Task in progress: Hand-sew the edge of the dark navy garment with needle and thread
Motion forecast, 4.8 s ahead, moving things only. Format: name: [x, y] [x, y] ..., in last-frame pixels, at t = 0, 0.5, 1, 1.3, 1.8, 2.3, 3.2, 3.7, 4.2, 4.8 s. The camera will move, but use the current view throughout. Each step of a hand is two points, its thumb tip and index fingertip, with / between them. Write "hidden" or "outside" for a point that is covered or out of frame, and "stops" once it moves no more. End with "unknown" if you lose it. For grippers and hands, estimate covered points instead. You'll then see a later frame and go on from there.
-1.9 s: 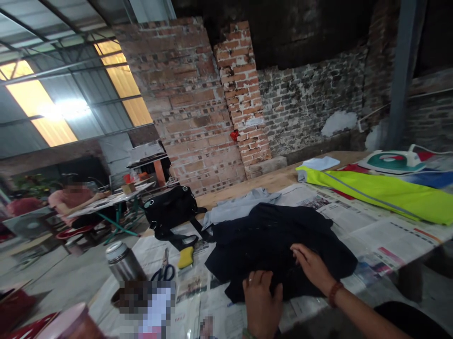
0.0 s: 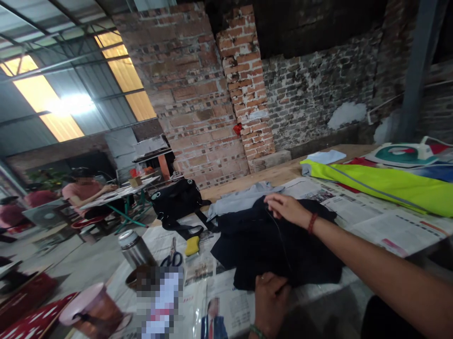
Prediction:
dark navy garment: [275, 247] [282, 241] stops
sewing needle with thread: [265, 201] [286, 267] [287, 271] [286, 272] [282, 281] [283, 279] [371, 232] [338, 268] [307, 303] [289, 294]
left hand: [285, 287]/[293, 286] [285, 283]/[290, 282] [286, 285]/[291, 283] [284, 284]/[292, 285] [279, 283]/[287, 285] [279, 282]/[286, 286] [277, 277]/[283, 284] [281, 282]/[287, 283] [276, 288]/[280, 289] [279, 291]/[283, 292]
right hand: [270, 203]/[265, 204] [293, 261]/[287, 270] [296, 266]/[290, 277] [292, 265]/[285, 273] [282, 272]/[270, 267] [291, 290]/[284, 282] [368, 246]/[369, 244] unknown

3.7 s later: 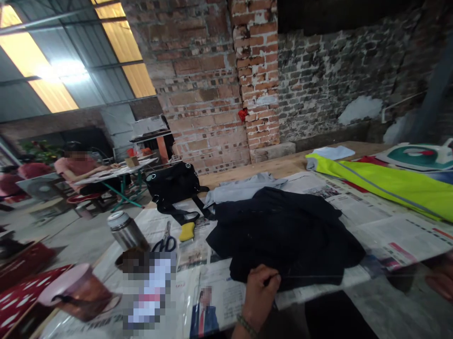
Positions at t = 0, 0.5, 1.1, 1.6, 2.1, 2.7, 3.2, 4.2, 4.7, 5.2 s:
sewing needle with thread: [344, 272] [304, 304] [285, 292] [291, 288] [279, 286] [282, 261] [296, 213] [313, 182] [274, 268] [272, 273]
left hand: [277, 278]/[284, 280] [272, 285]/[276, 285] [274, 288]/[279, 289] [274, 291]/[283, 294] [274, 294]/[285, 295] [272, 291]/[278, 289] [269, 290]/[271, 279] [272, 288]/[275, 288] [272, 289]/[276, 288] [273, 289]/[278, 290]

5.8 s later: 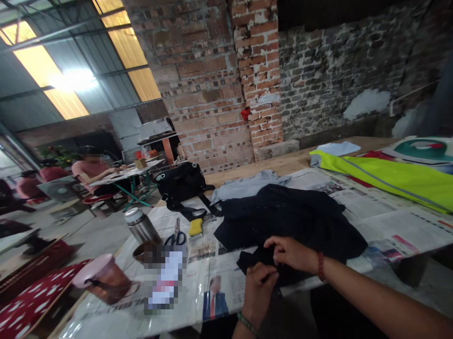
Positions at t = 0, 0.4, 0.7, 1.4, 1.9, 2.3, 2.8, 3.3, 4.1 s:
sewing needle with thread: [276, 265] [278, 274] [281, 271] [280, 265] [328, 243] [391, 250] [424, 246] [379, 246] [280, 280]
left hand: [276, 275]/[281, 275] [273, 273]/[278, 273] [273, 271]/[278, 276] [274, 273]/[277, 275] [273, 273]/[277, 275] [274, 273]/[277, 274] [275, 282]/[275, 260] [268, 276]/[272, 280] [270, 279]/[273, 278]
right hand: [277, 258]/[265, 251] [279, 256]/[267, 249] [289, 273]/[281, 270] [287, 259]/[283, 265] [327, 239]/[323, 234] [389, 244]/[385, 242] [427, 243]/[417, 238] [382, 252]/[372, 244] [286, 283]/[284, 294]

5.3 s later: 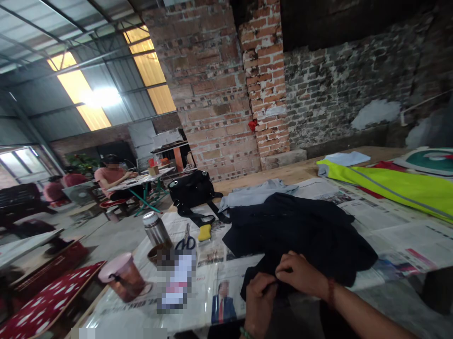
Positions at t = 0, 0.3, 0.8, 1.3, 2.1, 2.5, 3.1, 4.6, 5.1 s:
sewing needle with thread: [276, 276] [277, 271] [282, 245] [297, 214] [304, 197] [276, 249] [278, 274] [279, 279] [277, 277]
left hand: [273, 286]/[281, 287] [274, 282]/[278, 278] [272, 280]/[277, 283] [273, 282]/[275, 278] [274, 283]/[276, 283] [273, 283]/[277, 283] [273, 284]/[279, 288] [274, 284]/[278, 284] [272, 279]/[273, 282]
right hand: [278, 272]/[276, 279] [279, 263]/[279, 270] [282, 239]/[283, 244] [297, 216]/[295, 209] [308, 196]/[307, 194] [283, 249]/[277, 252] [284, 269]/[279, 276] [278, 267]/[264, 261] [286, 266]/[275, 262]

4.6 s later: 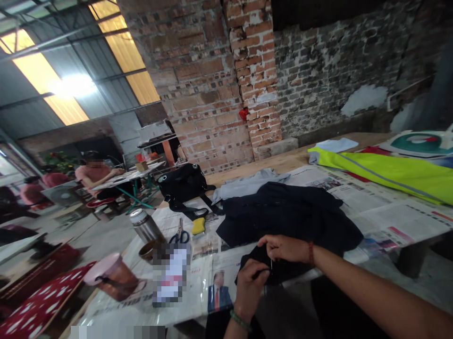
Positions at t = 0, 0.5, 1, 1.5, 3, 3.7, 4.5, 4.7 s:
sewing needle with thread: [271, 266] [269, 266] [267, 265] [271, 267] [373, 227] [275, 279] [265, 267] [261, 246]
left hand: [267, 272]/[270, 272] [264, 268]/[266, 271] [265, 269]/[267, 274] [267, 269]/[269, 274] [266, 281]/[267, 277] [263, 277]/[265, 275] [265, 272]/[269, 275] [261, 258]/[263, 251]
right hand: [270, 256]/[257, 250] [278, 254]/[267, 252] [269, 263]/[267, 266] [274, 269]/[271, 271] [374, 227]/[369, 223] [279, 285]/[278, 293] [269, 271]/[271, 280] [268, 254]/[264, 258]

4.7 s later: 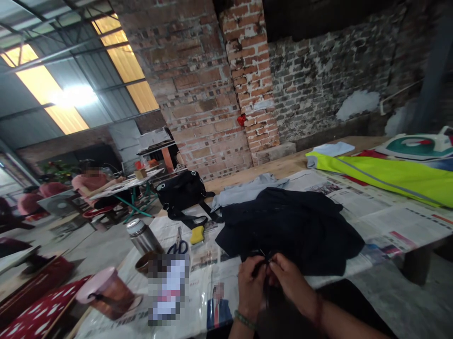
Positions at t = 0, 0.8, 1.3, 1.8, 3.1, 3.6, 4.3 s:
sewing needle with thread: [263, 256] [267, 265] [266, 262] [268, 262] [266, 204] [270, 194] [290, 244]
left hand: [263, 268]/[265, 261] [264, 265]/[269, 263] [265, 270]/[272, 264] [264, 269]/[269, 263] [263, 267]/[269, 265] [263, 270]/[269, 266] [269, 283]/[277, 287]
right hand: [270, 264]/[267, 269] [268, 249]/[262, 248] [267, 258]/[264, 261] [268, 243]/[265, 250] [266, 204]/[265, 200] [273, 193]/[270, 194] [294, 247]/[288, 246]

